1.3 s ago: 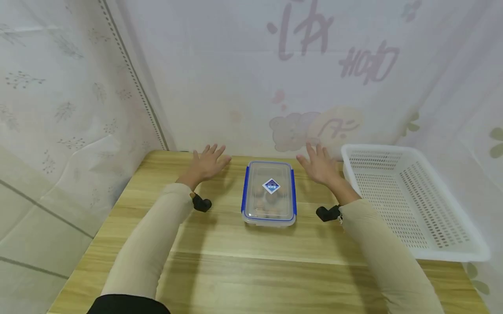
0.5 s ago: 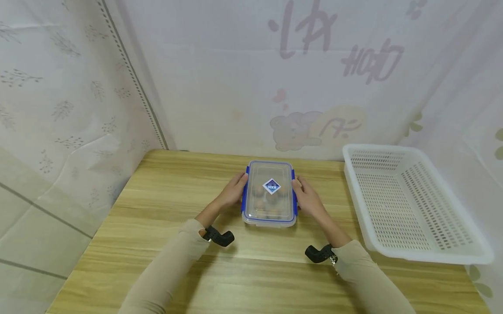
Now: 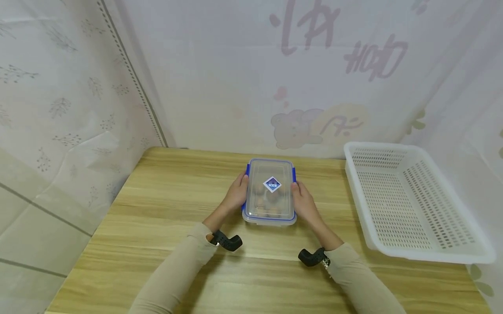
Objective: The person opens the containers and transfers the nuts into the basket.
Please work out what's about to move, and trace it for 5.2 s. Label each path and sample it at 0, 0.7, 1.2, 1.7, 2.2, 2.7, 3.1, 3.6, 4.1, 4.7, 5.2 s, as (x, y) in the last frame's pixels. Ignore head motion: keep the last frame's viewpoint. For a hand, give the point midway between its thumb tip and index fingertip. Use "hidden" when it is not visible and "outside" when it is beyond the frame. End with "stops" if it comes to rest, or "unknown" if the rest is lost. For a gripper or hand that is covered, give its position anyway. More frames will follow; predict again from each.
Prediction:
left hand: (241, 173) (241, 173) (241, 173) (241, 173) (241, 173) (241, 173) (238, 177) (235, 175) (241, 182) (244, 185) (244, 185)

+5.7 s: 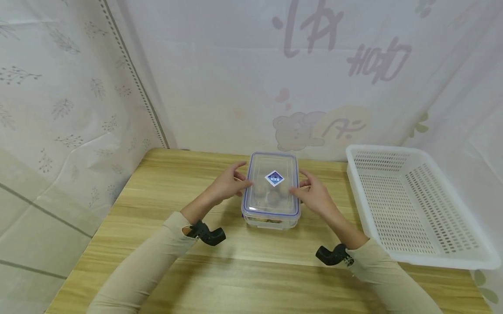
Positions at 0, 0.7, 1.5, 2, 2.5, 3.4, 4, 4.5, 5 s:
clear plastic lid with blue seal: (272, 183) (274, 164) (261, 160) (235, 170) (213, 179) (203, 193) (205, 197) stops
left hand: (243, 173) (240, 155) (228, 148) (206, 158) (185, 169) (176, 186) (177, 191) (175, 182) (191, 167)
right hand: (289, 180) (297, 164) (282, 155) (256, 165) (231, 175) (221, 192) (220, 194) (214, 185) (234, 165)

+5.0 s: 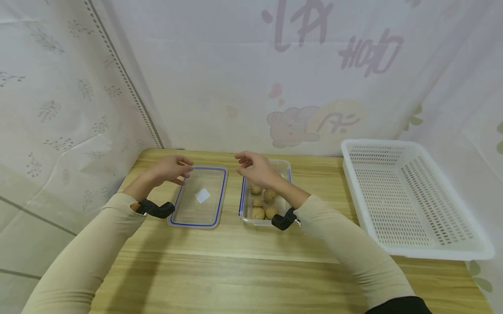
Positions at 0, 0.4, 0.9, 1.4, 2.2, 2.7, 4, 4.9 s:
walnut: (255, 189) (255, 189) (255, 189) (255, 189) (255, 188) (254, 184) (301, 146) (357, 144)
left hand: (185, 167) (211, 169) (233, 180) (238, 188) stops
right hand: (228, 164) (243, 162) (249, 171) (247, 182) (249, 187) (245, 184) (294, 144) (352, 143)

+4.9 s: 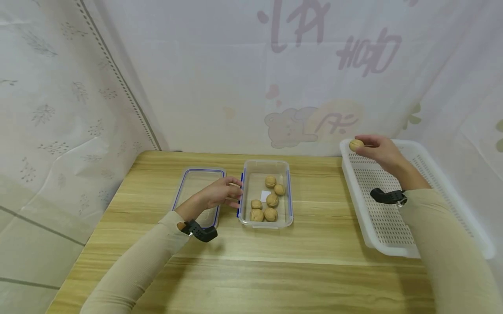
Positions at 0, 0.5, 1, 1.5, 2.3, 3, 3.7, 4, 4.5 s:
walnut: (356, 145) (361, 160) (357, 169) stops
right hand: (351, 144) (356, 160) (352, 169) (346, 166) (346, 165) (352, 159) (355, 157) (348, 161) (330, 164)

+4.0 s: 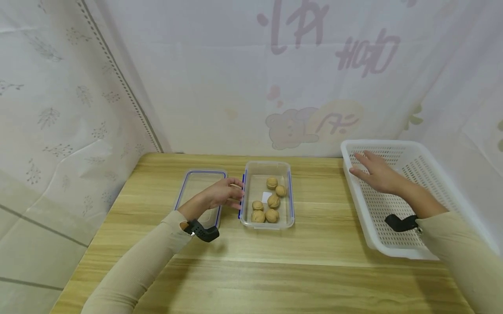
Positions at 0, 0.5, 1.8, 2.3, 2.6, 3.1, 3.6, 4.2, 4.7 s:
walnut: (272, 183) (272, 183) (272, 183) (272, 183) (271, 184) (270, 185) (268, 183) (265, 182) (261, 176)
right hand: (349, 161) (331, 165) (276, 173) (261, 170) (256, 174) (263, 179) (262, 181) (258, 182) (253, 176)

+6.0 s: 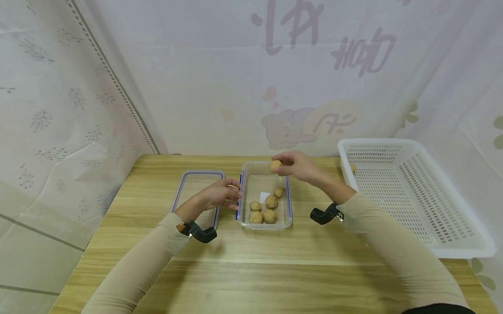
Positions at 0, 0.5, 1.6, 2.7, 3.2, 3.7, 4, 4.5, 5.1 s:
walnut: (275, 166) (295, 158) (347, 148) (366, 157) (366, 162) (363, 166) stops
right hand: (268, 164) (288, 157) (342, 145) (361, 155) (363, 162) (359, 164) (357, 164) (359, 164) (362, 160)

